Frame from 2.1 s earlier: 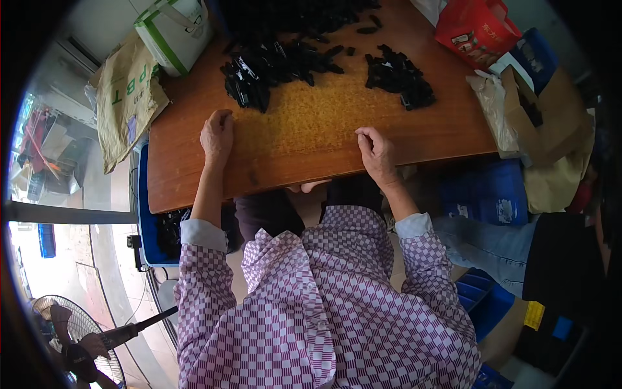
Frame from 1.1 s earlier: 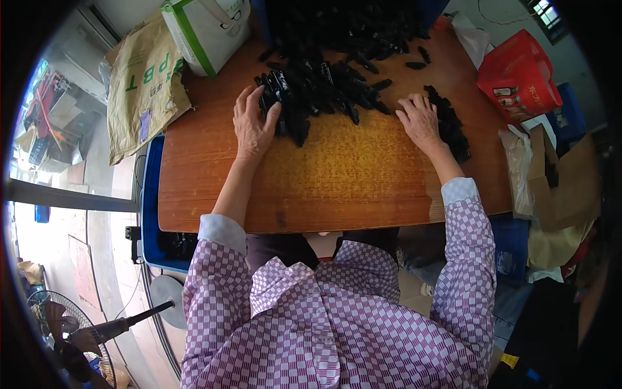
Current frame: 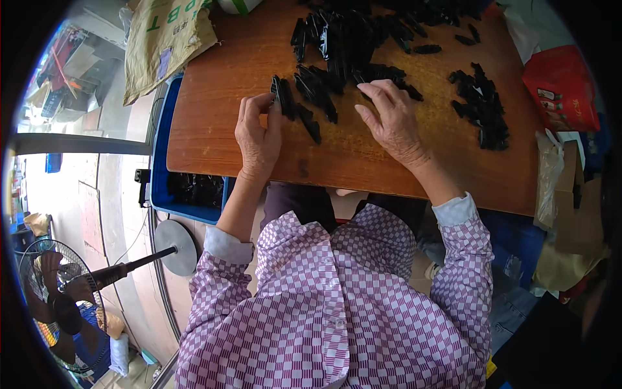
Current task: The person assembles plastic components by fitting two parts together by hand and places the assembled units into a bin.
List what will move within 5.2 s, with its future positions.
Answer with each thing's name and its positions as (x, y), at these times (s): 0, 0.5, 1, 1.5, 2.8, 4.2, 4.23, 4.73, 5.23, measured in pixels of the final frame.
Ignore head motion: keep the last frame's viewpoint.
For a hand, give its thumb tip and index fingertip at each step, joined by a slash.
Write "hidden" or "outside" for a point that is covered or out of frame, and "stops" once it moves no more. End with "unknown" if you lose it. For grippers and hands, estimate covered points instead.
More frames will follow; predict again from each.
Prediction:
long black plastic housing: (308, 124) (309, 118) (330, 128) (336, 127) (342, 143) (355, 163) (355, 161) (357, 161) (357, 156)
long black plastic housing: hidden (347, 110) (358, 136) (347, 133) (351, 138) (352, 154) (351, 154) (351, 150) (350, 145)
long black plastic housing: hidden hidden (384, 105) (384, 105) (359, 144) (350, 135) stops
long black plastic housing: hidden hidden hidden hidden (352, 93) (339, 121) (335, 123) (343, 123) (343, 123)
left hand: (280, 107)/(273, 96) (316, 136)/(311, 125) (329, 140)/(322, 129) (346, 149)/(334, 131) (340, 151)/(337, 131) (344, 174)/(347, 150) (341, 172)/(345, 150) (335, 169)/(336, 148) (333, 161)/(334, 144)
right hand: (358, 105)/(363, 81) (351, 120)/(350, 102) (365, 146)/(359, 127) (358, 144)/(353, 123) (343, 174)/(342, 166) (351, 128)/(349, 115) (348, 130)/(347, 117) (475, 133)/(482, 126) (485, 118)/(489, 120)

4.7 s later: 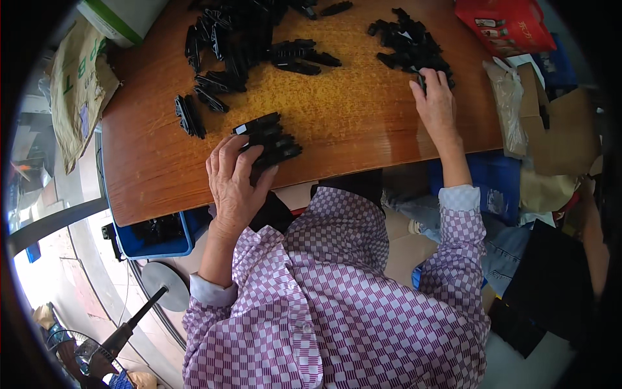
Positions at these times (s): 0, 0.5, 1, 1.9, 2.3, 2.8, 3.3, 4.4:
long black plastic housing: (280, 156) (279, 152) (280, 152) (279, 158) (278, 160) (293, 166) stops
long black plastic housing: (274, 145) (272, 139) (273, 139) (270, 142) (270, 142) (265, 139) (281, 142) (287, 146)
small black plastic clip: hidden (424, 79) (333, 115) (312, 151) hidden hidden hidden hidden
small black plastic clip: hidden hidden hidden hidden hidden (419, 81) (374, 90) (305, 143)
left hand: (266, 168)/(258, 148) (263, 161)/(256, 144) (267, 161)/(260, 151) (276, 170)/(270, 157) (272, 170)/(268, 160) (250, 156)/(243, 145) (263, 154)/(259, 143) (275, 156)/(272, 147)
right hand: (411, 81)/(418, 71) (420, 62)/(425, 62) (334, 108)/(340, 108) (314, 159)/(322, 146) (296, 164)/(301, 153) (425, 87)/(421, 74) (371, 93)/(365, 87) (309, 151)/(309, 136)

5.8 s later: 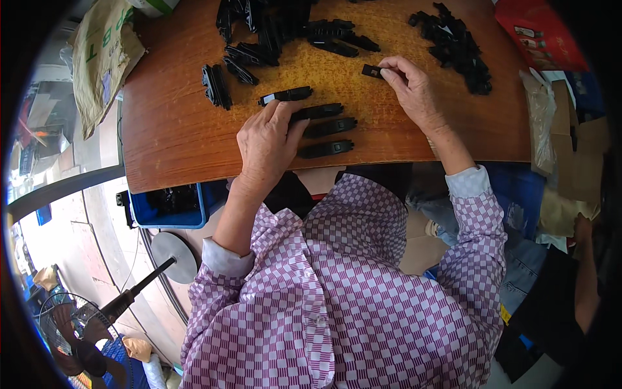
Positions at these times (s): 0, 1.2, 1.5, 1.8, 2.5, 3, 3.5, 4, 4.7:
long black plastic housing: (318, 112) (321, 112) (326, 108) (331, 107) stops
long black plastic housing: (286, 95) (286, 95) (286, 95) (286, 95) (335, 84) (342, 83) (341, 82) (348, 90) (348, 90)
long black plastic housing: hidden hidden hidden (335, 47) (335, 47) (335, 47) (335, 47) (337, 48) (347, 67)
small black plastic clip: (372, 71) (332, 115) hidden hidden hidden hidden hidden hidden hidden
small black plastic clip: hidden hidden hidden hidden (438, 60) (389, 77) (365, 87) hidden hidden
left hand: (303, 121)/(295, 109) (308, 124)/(303, 115) (301, 120)/(295, 109) (268, 101)/(259, 90) (318, 89)/(314, 79) (324, 91)/(318, 79) (329, 95)/(326, 84) (326, 67)/(324, 52) (335, 71)/(332, 59)
right hand: (379, 72)/(381, 65) (336, 122)/(343, 108) (351, 100)/(353, 87) (451, 68)/(446, 59) (438, 62)/(438, 56) (391, 80)/(392, 70) (368, 95)/(371, 83) (412, 54)/(420, 50) (407, 52)/(408, 52)

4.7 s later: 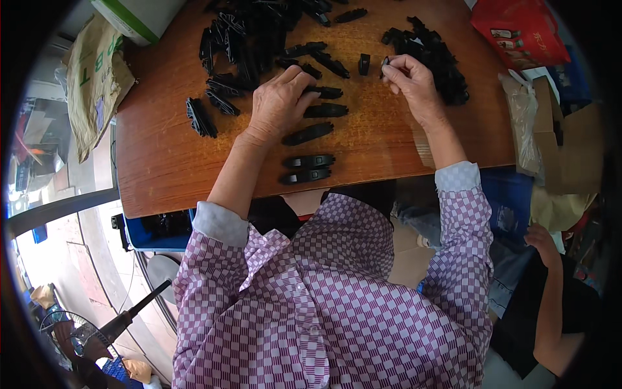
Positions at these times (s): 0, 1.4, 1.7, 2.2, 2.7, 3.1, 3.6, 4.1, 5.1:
long black plastic housing: (323, 92) (324, 97) (325, 94) (343, 106) stops
long black plastic housing: (301, 67) (301, 67) (301, 67) (314, 73) (326, 78) (320, 81) (325, 87) (336, 83) (322, 101)
small black plastic clip: (385, 66) (352, 98) (341, 95) hidden hidden hidden hidden hidden hidden
small black plastic clip: (364, 64) (364, 64) (364, 64) (369, 59) (379, 53) (354, 72) (343, 84) hidden hidden
left hand: (314, 95)/(311, 83) (315, 104)/(313, 92) (317, 100)/(315, 87) (305, 80)/(306, 67) (319, 91)/(317, 81) (312, 83)/(307, 71) (315, 93)/(311, 84) (318, 78)/(312, 67) (328, 73)/(332, 55)
right hand: (383, 71)/(385, 71) (352, 105)/(353, 93) (339, 102)/(346, 91) (363, 65)/(373, 58) (374, 59)/(383, 52) (353, 78)/(359, 69) (342, 93)/(348, 81) (442, 12)/(449, 3) (403, 30)/(395, 27)

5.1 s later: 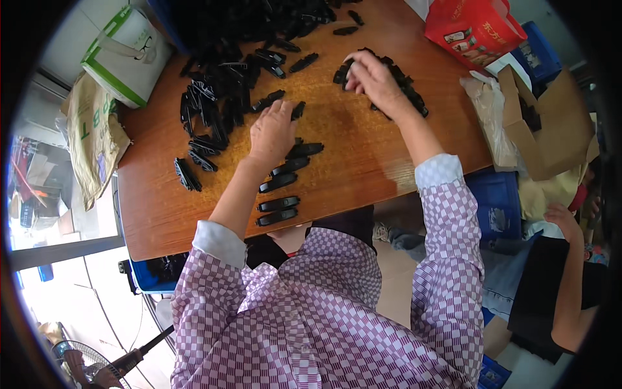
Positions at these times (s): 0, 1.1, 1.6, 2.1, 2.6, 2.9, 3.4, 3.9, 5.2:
long black plastic housing: (296, 111) (291, 126) (291, 126) (291, 126) (291, 126) (291, 126) (299, 126) (293, 129) (299, 133)
long black plastic housing: (269, 100) (269, 100) (269, 100) (269, 100) (269, 100) (269, 100) (269, 100) (269, 100) (302, 106)
small black plastic clip: hidden (326, 117) (332, 113) (346, 109) (351, 109) (349, 105) (329, 113) (307, 125) hidden
left hand: (292, 119)/(294, 101) (277, 80)/(249, 35) (426, 223)/(456, 214) (169, 190)/(145, 186) (230, 164)/(214, 143) (231, 148)/(218, 135) (288, 135)/(284, 125) (283, 139)/(281, 130) (299, 108)/(308, 94)
right hand: (351, 64)/(344, 62) (328, 124)/(335, 117) (334, 117)/(339, 110) (339, 112)/(343, 106) (349, 113)/(354, 107) (343, 112)/(347, 103) (326, 118)/(331, 110) (308, 131)/(314, 122) (345, 90)/(352, 84)

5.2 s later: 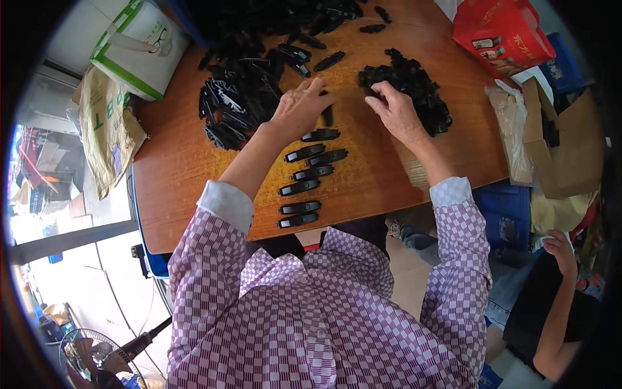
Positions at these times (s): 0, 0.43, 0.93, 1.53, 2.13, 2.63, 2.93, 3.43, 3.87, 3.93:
long black plastic housing: (297, 221) (297, 221) (297, 221) (288, 197) (138, 229) hidden hidden hidden hidden hidden
long black plastic housing: (299, 207) (299, 207) (299, 207) (288, 190) (137, 226) hidden hidden hidden hidden hidden
long black plastic housing: (299, 188) (299, 188) (299, 188) (287, 181) (135, 222) hidden hidden hidden hidden hidden
long black plastic housing: (312, 173) (312, 173) (312, 173) (288, 173) (137, 217) hidden hidden hidden hidden hidden
long black plastic housing: (328, 158) (328, 158) (328, 158) (290, 163) (137, 214) hidden hidden hidden hidden hidden
long black plastic housing: (304, 153) (304, 153) (304, 153) (280, 170) (135, 214) hidden hidden hidden hidden hidden
long black plastic housing: (321, 135) (321, 135) (321, 135) (285, 158) (139, 207) hidden hidden hidden hidden hidden
long black plastic housing: (326, 109) (332, 113) (329, 112) (263, 168) (135, 207) hidden hidden hidden hidden hidden
small black plastic clip: (373, 93) (351, 112) (343, 110) hidden hidden hidden hidden hidden hidden hidden
left hand: (322, 109)/(332, 95) (320, 117)/(319, 104) (321, 117)/(318, 103) (311, 214)/(305, 189) (154, 237)/(141, 228) (182, 166)/(173, 159) (203, 127)/(193, 122) (205, 140)/(195, 134) (203, 117)/(190, 111) (204, 114)/(192, 109)
right hand: (370, 94)/(377, 88) (348, 116)/(355, 104) (336, 117)/(344, 105) (301, 176)/(298, 150) (141, 224)/(131, 201) (196, 184)/(195, 177) (263, 162)/(263, 162) (388, 17)/(402, 16) (357, 8)/(369, 8) (350, 10)/(362, 7)

